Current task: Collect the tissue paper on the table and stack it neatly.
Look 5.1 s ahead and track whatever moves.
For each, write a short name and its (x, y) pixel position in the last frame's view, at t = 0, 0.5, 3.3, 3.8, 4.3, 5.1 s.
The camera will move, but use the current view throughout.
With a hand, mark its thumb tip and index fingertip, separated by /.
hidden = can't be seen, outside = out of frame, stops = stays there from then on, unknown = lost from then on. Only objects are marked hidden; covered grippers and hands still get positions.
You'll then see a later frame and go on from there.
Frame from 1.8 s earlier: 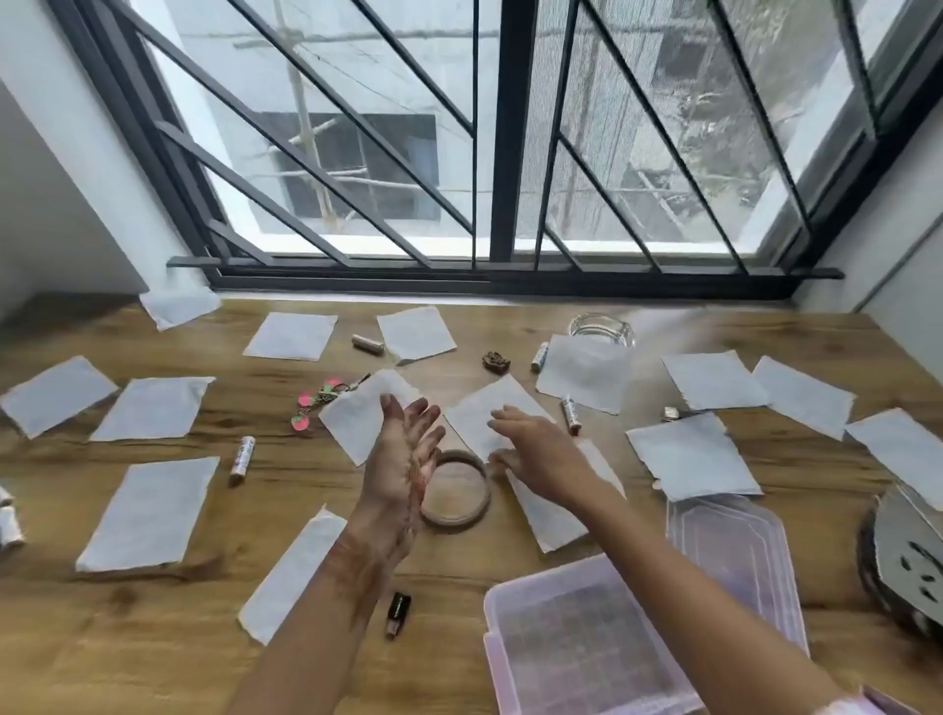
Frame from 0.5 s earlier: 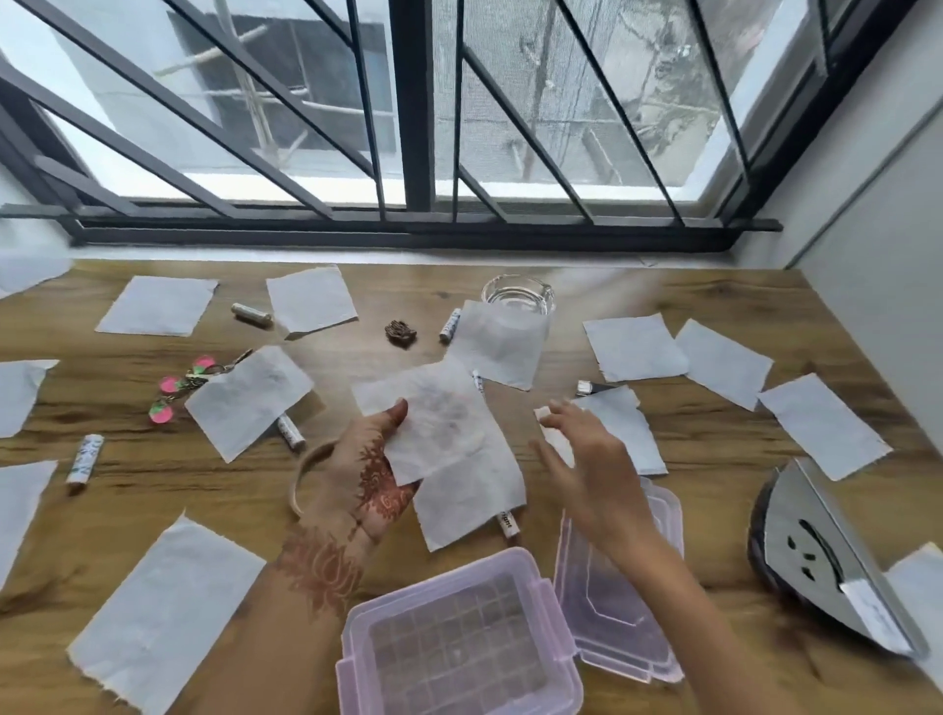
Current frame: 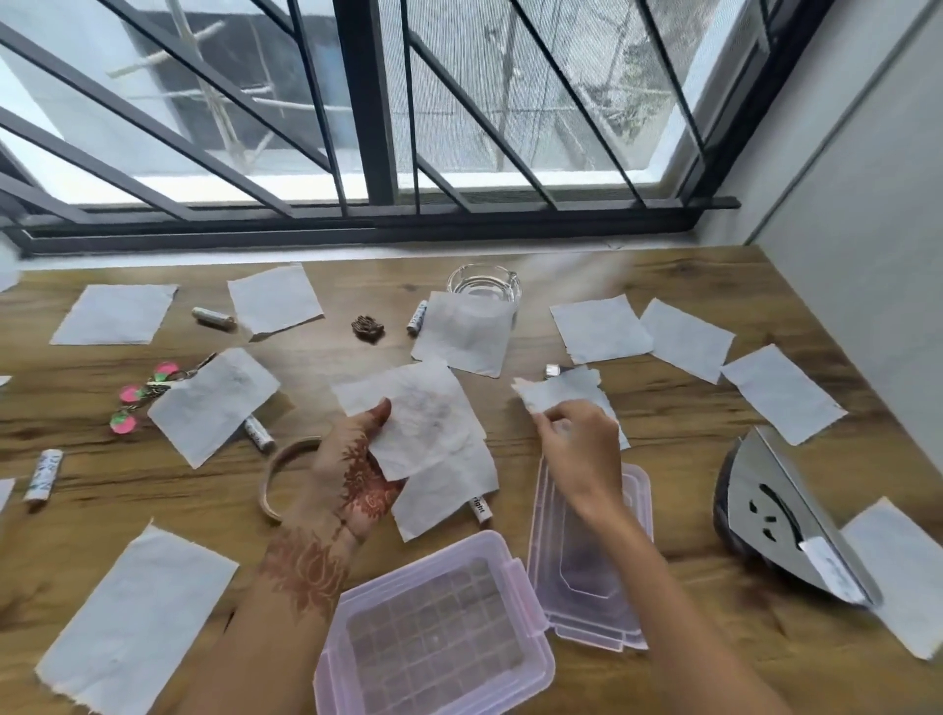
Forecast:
white tissue stack: (410, 414) (430, 422) (530, 381) (550, 387) (570, 392) (586, 401)
white tissue sheet: (572, 398) (472, 383) hidden hidden hidden hidden
white tissue sheet: (687, 339) (687, 339) (692, 336) (592, 359) hidden hidden
left hand: (399, 400)/(427, 384) (411, 360)/(481, 372) (554, 348)/(538, 348) unknown
right hand: (538, 409)/(540, 420) (443, 399)/(448, 404) (656, 323)/(640, 345) (596, 354)/(581, 330) (688, 349)/(685, 335) (767, 361)/(770, 388)

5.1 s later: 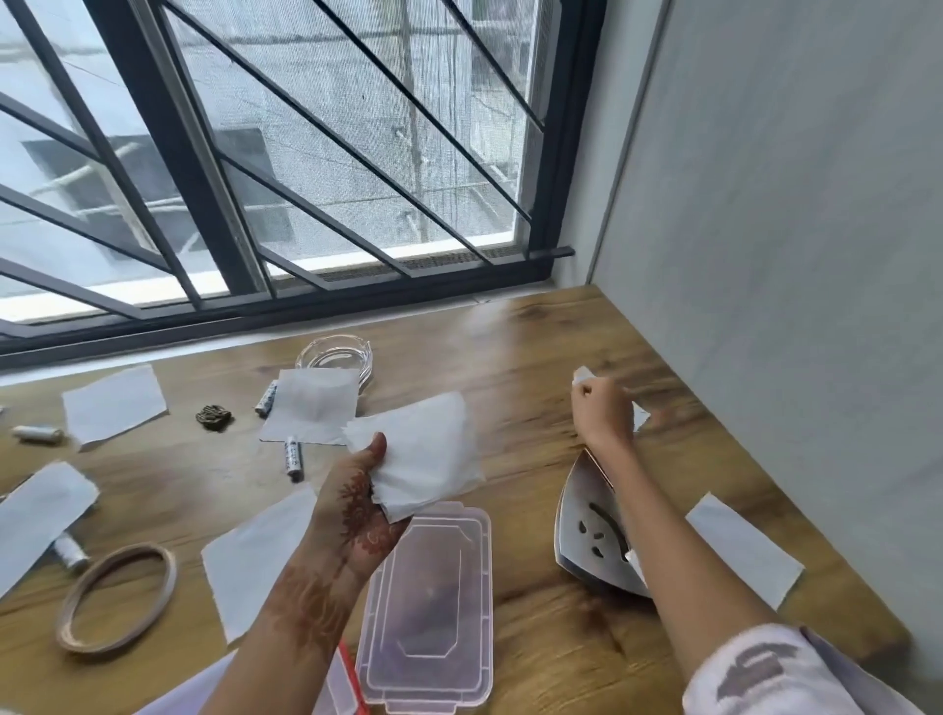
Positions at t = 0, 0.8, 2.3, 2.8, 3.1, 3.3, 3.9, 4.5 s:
white tissue stack: (418, 453) (385, 450) (145, 532) (100, 522) (113, 543) (121, 544) (109, 567) (37, 561)
white tissue sheet: (610, 398) (392, 436) hidden hidden hidden hidden hidden hidden
white tissue sheet: (311, 404) (311, 404) (257, 389) (144, 488) hidden hidden hidden hidden
white tissue sheet: (258, 557) (258, 557) (258, 557) (258, 557) (258, 557) (264, 560) (224, 472) (61, 540)
left hand: (391, 433)/(415, 425) (338, 418)/(393, 426) (116, 520)/(149, 495) (81, 520)/(98, 530) (80, 537)/(114, 503) (78, 544)/(114, 507) (71, 560)/(101, 526) outside/(47, 573)
right hand: (589, 385)/(590, 410) (347, 495)/(351, 461) (246, 375)/(249, 384) (62, 553)/(96, 566) (268, 470)/(269, 470) (295, 503)/(321, 495) (229, 433)/(235, 425) outside/(17, 622)

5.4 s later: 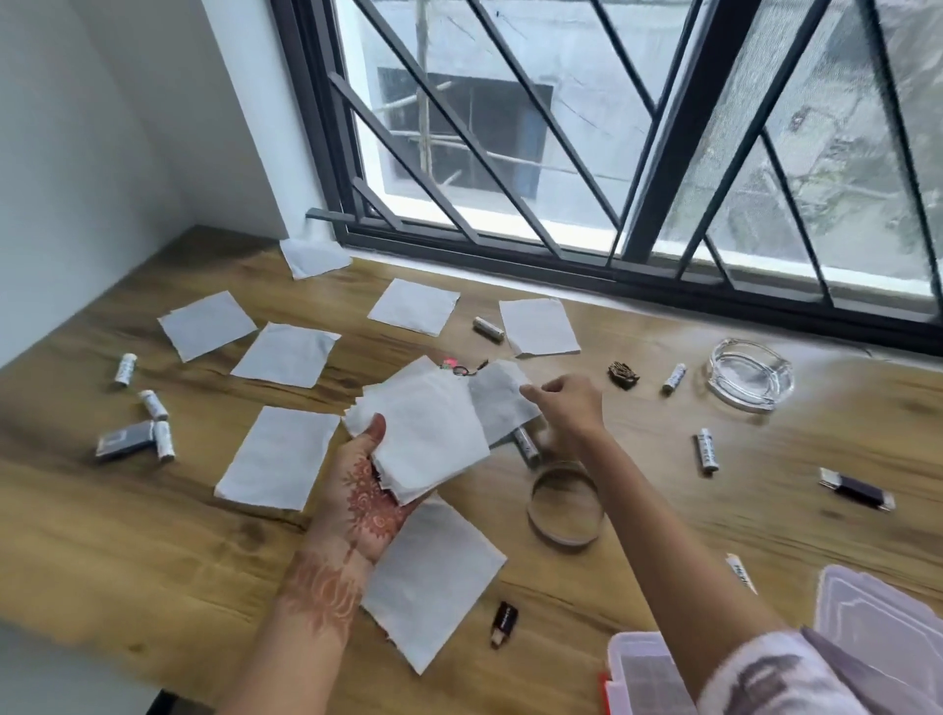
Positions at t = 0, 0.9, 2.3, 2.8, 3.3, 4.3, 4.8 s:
white tissue stack: (420, 429) (416, 384) (434, 395) (404, 419) (369, 447) (282, 577) (203, 551)
white tissue sheet: (501, 398) (435, 375) hidden hidden hidden hidden hidden
white tissue sheet: (538, 326) (538, 326) (547, 315) (435, 384) hidden hidden hidden
white tissue sheet: (432, 581) (432, 581) (432, 581) (432, 581) (432, 581) (377, 471) (221, 597)
left hand: (388, 409)/(417, 395) (389, 378)/(423, 371) (417, 375)/(434, 372) unknown
right hand: (522, 385)/(536, 398) (391, 404)/(396, 409) (536, 325)/(537, 329) (385, 405)/(396, 413) (465, 457)/(476, 437) (371, 508)/(372, 509) (142, 706)/(156, 714)

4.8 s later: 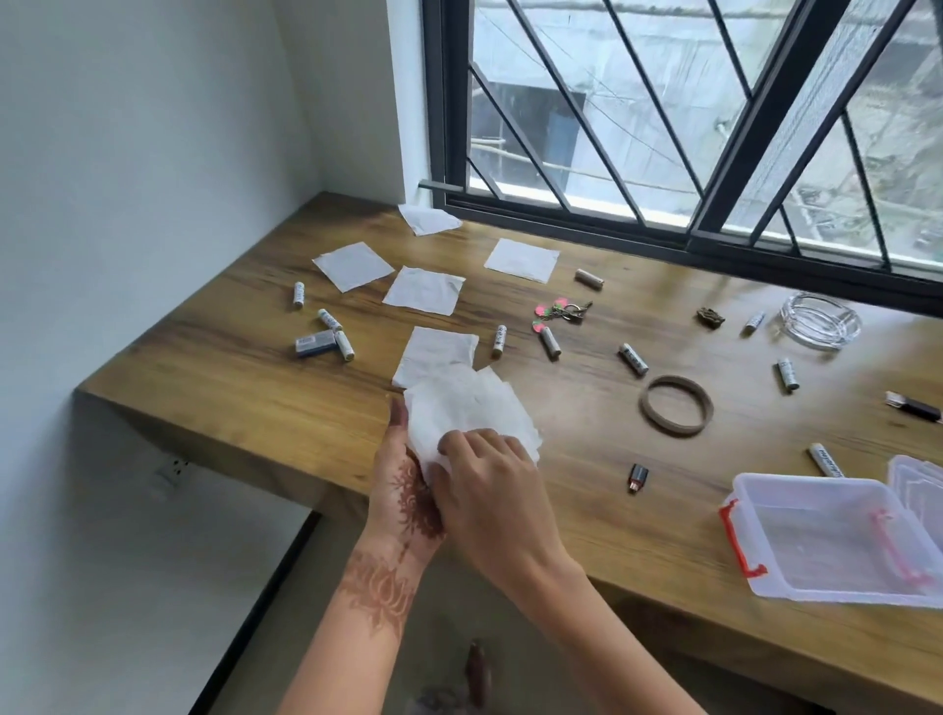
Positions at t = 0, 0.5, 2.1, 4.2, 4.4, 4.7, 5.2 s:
white tissue stack: (440, 391) (382, 373) hidden hidden (378, 269) (387, 269) (387, 273)
white tissue sheet: (435, 355) (444, 346) (369, 306) hidden hidden hidden hidden
white tissue sheet: (424, 289) (424, 289) (424, 289) (379, 248) hidden hidden hidden
white tissue sheet: (522, 259) (522, 259) (522, 259) (522, 259) (522, 259) (522, 256) (503, 246)
right hand: (437, 465)/(443, 475) (455, 342)/(455, 348) (303, 317)/(315, 316) (348, 271)/(358, 283) (429, 247)/(436, 255) (485, 261)/(499, 263) (497, 243)/(498, 251)

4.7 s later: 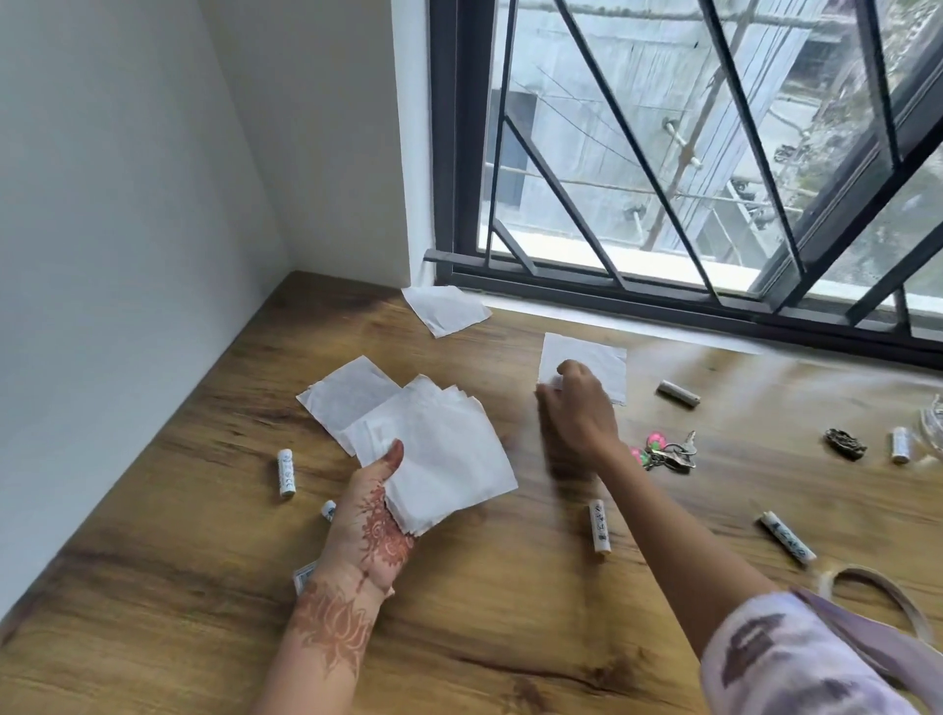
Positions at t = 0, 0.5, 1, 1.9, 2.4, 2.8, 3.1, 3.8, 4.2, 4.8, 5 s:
white tissue stack: (435, 453) (433, 456) (437, 459) (394, 434) (396, 438) (405, 463) (397, 484) (398, 479) (409, 474) (326, 494) (296, 504)
white tissue sheet: (584, 364) (564, 358) (448, 460) hidden hidden hidden hidden hidden hidden hidden hidden
white tissue sheet: (445, 308) (445, 308) (445, 308) (441, 307) (462, 321) (559, 390) (559, 390) (563, 388) (474, 398) (320, 491) hidden
left hand: (412, 434)/(429, 428) (410, 439)/(426, 427) (405, 442)/(448, 445) (370, 418)/(390, 408) (372, 424)/(389, 412) (381, 448)/(412, 437) (371, 469)/(398, 453) (374, 459)/(390, 455) (386, 460)/(411, 448) (314, 480)/(351, 474) (271, 494)/(293, 487)
right hand: (543, 382)/(558, 379) (566, 367)/(565, 374) (425, 510)/(416, 477) (471, 336)/(471, 339) (475, 339)/(479, 344) (455, 374)/(455, 375) (464, 425)/(464, 428) (566, 418)/(571, 422) (457, 410)/(463, 419) (358, 451)/(356, 437) (399, 426)/(388, 404)

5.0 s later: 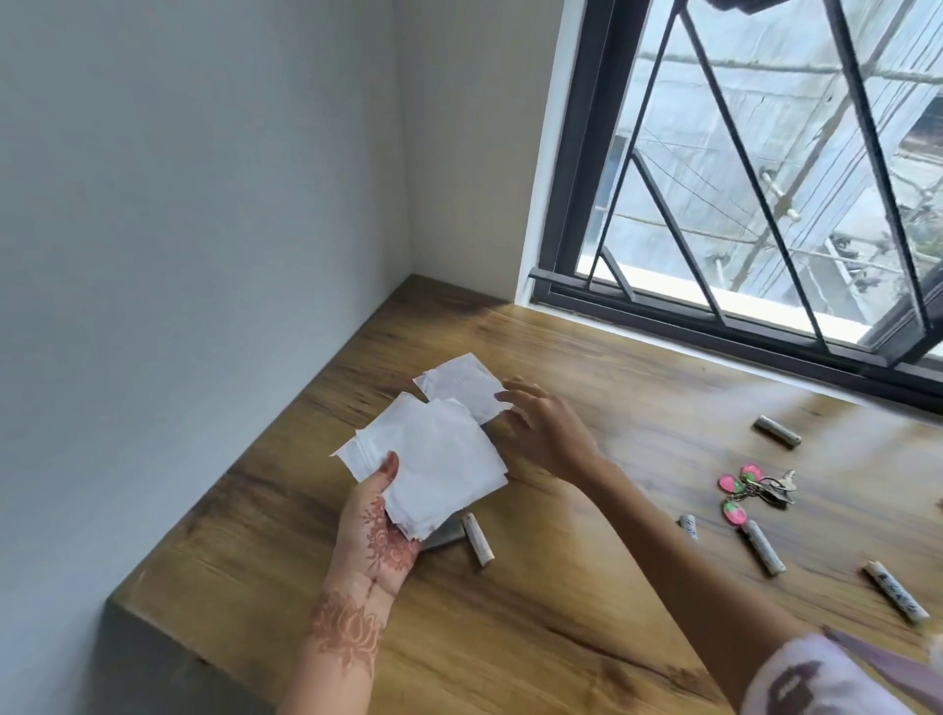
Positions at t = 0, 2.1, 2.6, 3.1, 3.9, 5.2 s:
white tissue stack: (426, 461) outside outside outside outside outside
white tissue sheet: (464, 385) outside hidden hidden hidden hidden
left hand: (407, 449)/(425, 446) outside unknown
right hand: (506, 416)/(497, 395) outside outside outside unknown

